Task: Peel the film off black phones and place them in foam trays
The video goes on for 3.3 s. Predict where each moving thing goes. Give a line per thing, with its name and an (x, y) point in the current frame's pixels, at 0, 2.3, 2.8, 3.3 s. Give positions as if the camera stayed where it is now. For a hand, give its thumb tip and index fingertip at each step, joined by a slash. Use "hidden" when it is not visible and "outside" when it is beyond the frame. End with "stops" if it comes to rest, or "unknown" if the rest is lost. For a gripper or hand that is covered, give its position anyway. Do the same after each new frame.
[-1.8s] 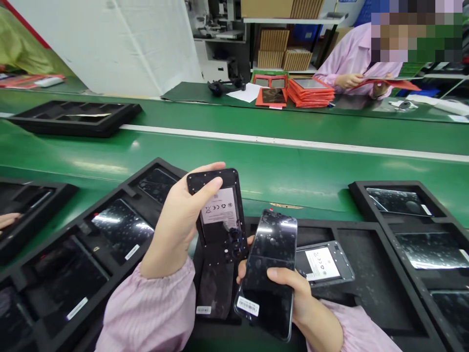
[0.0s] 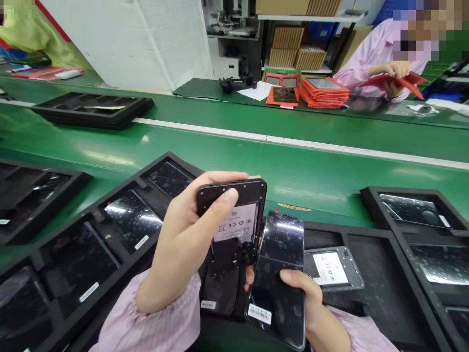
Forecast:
black phone with barcode sticker: (234, 223) (190, 275) (152, 282) (154, 288)
black phone with screen film: (277, 279) hidden hidden (260, 273)
left hand: (238, 185)/(244, 177) (179, 171)/(218, 244) (141, 163)/(196, 246) (141, 166)/(195, 248)

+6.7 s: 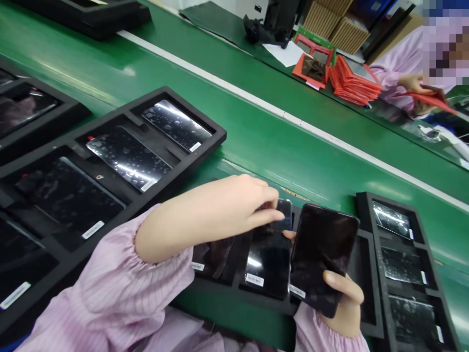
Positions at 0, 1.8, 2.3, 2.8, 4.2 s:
black phone with screen film: (322, 258) hidden (277, 210) (295, 217) hidden
left hand: (281, 216)/(267, 218) (288, 252)/(282, 235) (266, 157)/(258, 171) (264, 151)/(262, 164) unknown

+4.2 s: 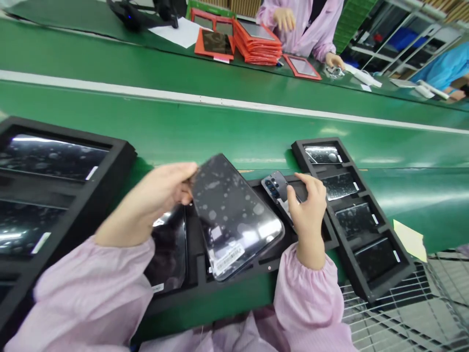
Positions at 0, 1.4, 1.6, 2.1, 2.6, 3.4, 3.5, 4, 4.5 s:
black phone with screen film: hidden (253, 231) (252, 232) (251, 230) (236, 224) (235, 234) (236, 240) (240, 242) (241, 234)
right hand: (289, 188)/(288, 180) (246, 221)/(240, 222) (244, 220)/(241, 222) (248, 220)/(242, 221) (238, 226)/(228, 217) (222, 247)/(229, 195) (220, 252)/(229, 191) (221, 254)/(227, 195) (233, 231)/(225, 230)

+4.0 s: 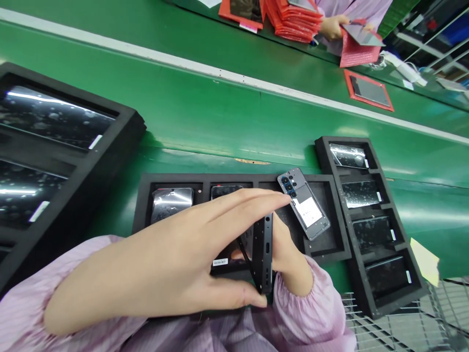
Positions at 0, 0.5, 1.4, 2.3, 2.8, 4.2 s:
black phone with screen film: (262, 252) (264, 242) (256, 245) (253, 236) (251, 234) (254, 251)
left hand: (260, 290)/(288, 199) (255, 239)/(260, 237) (246, 251)/(263, 253) (249, 231)/(250, 232) (243, 225)/(245, 228) (244, 243)/(246, 247)
right hand: (234, 258)/(249, 192) (251, 234)/(241, 231) (224, 261)/(232, 245) (234, 270)/(223, 249) (234, 269)/(227, 253) (238, 267)/(250, 267)

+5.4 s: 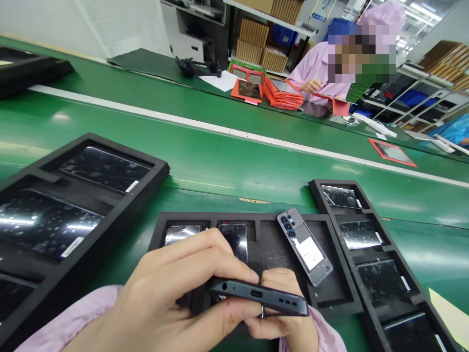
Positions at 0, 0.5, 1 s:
black phone with screen film: (258, 295) (259, 294) (267, 303)
left hand: (255, 290)/(252, 285) (249, 295)/(256, 293) (252, 314)/(261, 314)
right hand: (251, 312)/(265, 321) (239, 279)/(240, 276) (255, 256)/(246, 257)

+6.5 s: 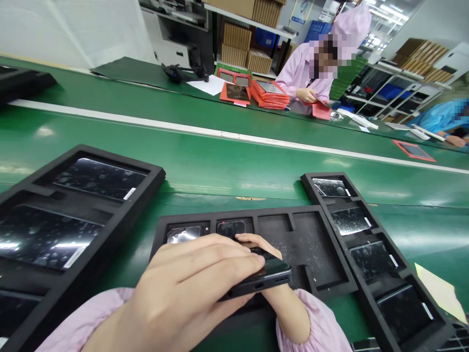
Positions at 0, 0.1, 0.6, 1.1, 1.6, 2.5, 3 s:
phone with exposed back and white battery label: (256, 274) (255, 274) (239, 270) (234, 265) (232, 262) (233, 266) (233, 271)
left hand: (252, 279)/(260, 268) (252, 278)/(257, 267) (243, 268)/(246, 257) (246, 256)/(239, 257) (249, 256)/(243, 253) (249, 259)/(237, 262) (245, 269)/(242, 266)
right hand: (240, 248)/(234, 238) (237, 251)/(230, 242) (230, 267)/(224, 269) (228, 279)/(226, 284) (234, 288)/(228, 284) (235, 298)/(235, 296) (236, 290)/(238, 293)

